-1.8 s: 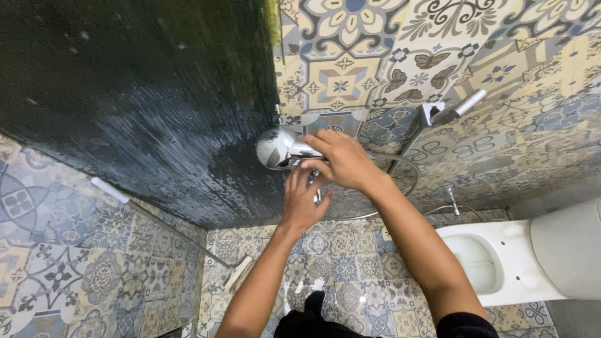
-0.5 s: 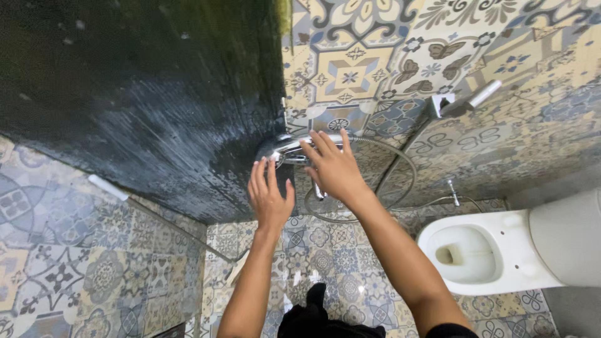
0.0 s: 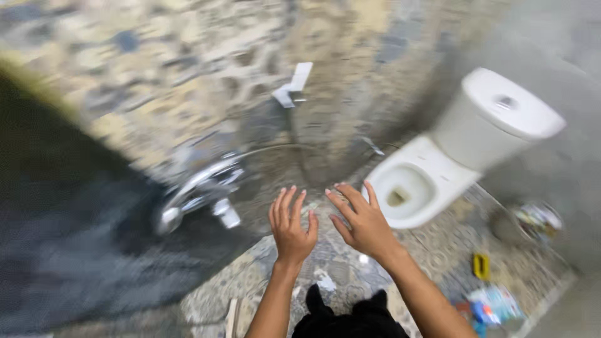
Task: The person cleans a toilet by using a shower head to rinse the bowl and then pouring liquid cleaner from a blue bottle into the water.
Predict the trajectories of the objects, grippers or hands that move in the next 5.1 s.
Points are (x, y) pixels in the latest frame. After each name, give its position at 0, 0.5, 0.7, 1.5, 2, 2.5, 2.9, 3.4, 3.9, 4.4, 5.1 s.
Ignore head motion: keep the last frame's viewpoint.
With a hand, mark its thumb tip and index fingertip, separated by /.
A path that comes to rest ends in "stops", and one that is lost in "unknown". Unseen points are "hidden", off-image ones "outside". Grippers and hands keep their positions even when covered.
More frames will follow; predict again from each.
left hand: (312, 212)/(304, 192) (460, 229)/(468, 209) (509, 227)/(518, 206) (539, 168)/(542, 154) (533, 122)/(529, 112) (463, 102)/(454, 88) (462, 88)/(450, 83) (456, 94)/(444, 85) (498, 192)/(504, 182) (469, 289)/(479, 283) (463, 317)/(471, 302)
right hand: (332, 219)/(328, 192) (497, 250)/(524, 226) (544, 248)/(571, 225) (580, 186)/(595, 170) (567, 130)/(573, 119) (520, 135)/(537, 135) (524, 126)/(541, 127) (520, 128)/(535, 128) (510, 205)/(523, 197) (496, 297)/(504, 297) (472, 318)/(476, 312)

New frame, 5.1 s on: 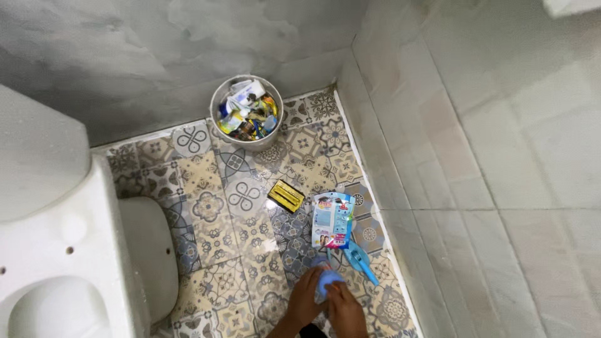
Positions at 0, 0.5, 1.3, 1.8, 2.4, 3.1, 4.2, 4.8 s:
blue cleaner bottle with orange label: (328, 283) outside hidden hidden hidden hidden hidden outside
left hand: (328, 299)/(317, 268) outside/(287, 320) unknown
right hand: (332, 299)/(328, 286) outside unknown

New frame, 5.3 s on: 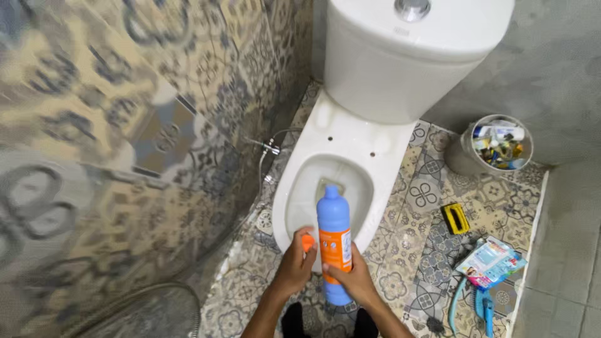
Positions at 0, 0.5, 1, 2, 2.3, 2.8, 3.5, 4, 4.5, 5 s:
blue cleaner bottle with orange label: (335, 247) (353, 232) (388, 240) (466, 279) (444, 260) (345, 226) (324, 197) (320, 199) (314, 202) (321, 211)
orange bottle cap: (307, 242) (302, 196) (360, 231) (394, 248) (395, 248) stops
left hand: (317, 247)/(313, 233) (308, 222)/(295, 207) (353, 270)/(349, 251) (407, 264)/(404, 241) (411, 301)/(417, 265) (348, 257)/(332, 220) (319, 209)/(311, 197) (315, 213)/(308, 200) (313, 216)/(300, 205) (325, 223)/(312, 214)
right hand: (326, 268)/(332, 246) (346, 248)/(345, 236) (378, 261)/(374, 245) (449, 291)/(462, 278) (437, 275)/(439, 259) (343, 229)/(338, 221) (319, 196)/(321, 199) (314, 198)/(316, 201) (309, 203)/(311, 205) (317, 213)/(321, 213)

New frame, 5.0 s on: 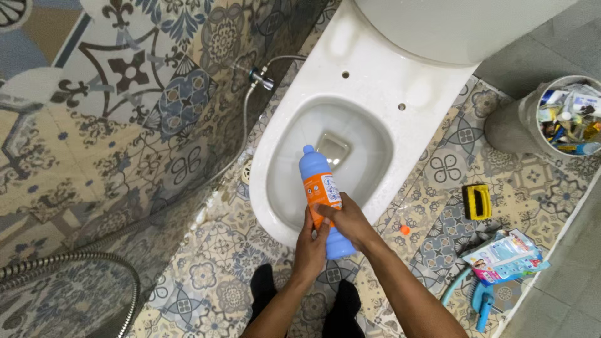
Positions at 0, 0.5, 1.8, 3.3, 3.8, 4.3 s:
blue cleaner bottle with orange label: (324, 200) (335, 211) (374, 227) (297, 214) stops
left hand: (327, 219)/(311, 201) (343, 230)/(324, 218) (400, 242)/(398, 230) (290, 227)/(285, 194) (288, 226)/(287, 195) (291, 224)/(292, 194)
right hand: (317, 205)/(324, 201) (331, 219)/(339, 211) (383, 246)/(377, 214) (301, 214)/(290, 205) (299, 211)/(288, 201) (303, 209)/(290, 200)

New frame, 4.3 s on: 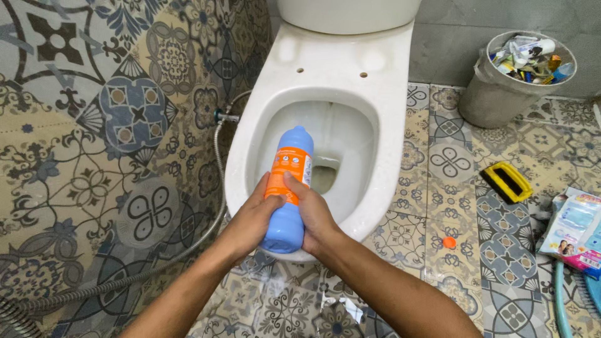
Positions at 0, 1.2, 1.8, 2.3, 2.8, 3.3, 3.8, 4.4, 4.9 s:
blue cleaner bottle with orange label: (288, 187) (308, 175) (291, 170) (259, 150) (251, 139) (266, 120) (270, 106) (274, 111) (274, 115)
left hand: (279, 197)/(272, 172) (290, 181)/(304, 155) (272, 171)/(293, 154) (242, 181)/(232, 157) (205, 133)/(213, 123) (275, 125)/(275, 118) (279, 107)/(279, 104) (286, 111)/(284, 110) (286, 117)/(284, 118)
right hand: (288, 175)/(272, 179) (313, 167)/(298, 163) (299, 160)/(283, 158) (280, 143)/(268, 151) (288, 156)/(269, 127) (285, 135)/(277, 115) (283, 118)/(277, 102) (288, 124)/(285, 110) (286, 130)/(279, 122)

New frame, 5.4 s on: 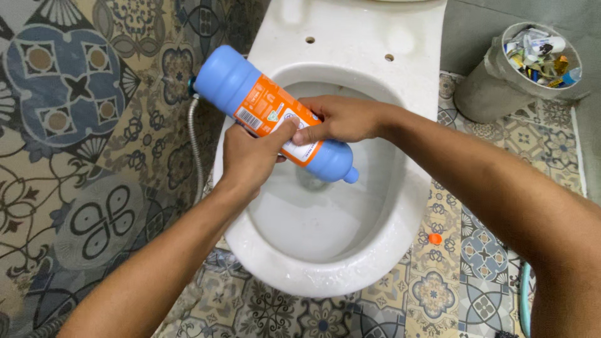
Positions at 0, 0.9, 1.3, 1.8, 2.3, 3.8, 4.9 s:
blue cleaner bottle with orange label: (274, 115) (270, 123) (273, 128) (285, 128) (306, 130) (342, 191) (307, 175)
left hand: (292, 123)/(286, 120) (282, 133)/(280, 125) (282, 141)/(276, 128) (293, 149)/(283, 125) (303, 169)/(286, 126) (314, 252)/(333, 208) (318, 239)/(308, 222)
right hand: (295, 142)/(278, 125) (283, 149)/(270, 138) (279, 154)/(266, 139) (284, 162)/(272, 139) (292, 170)/(283, 141) (330, 165)/(324, 169) (287, 159)/(318, 145)

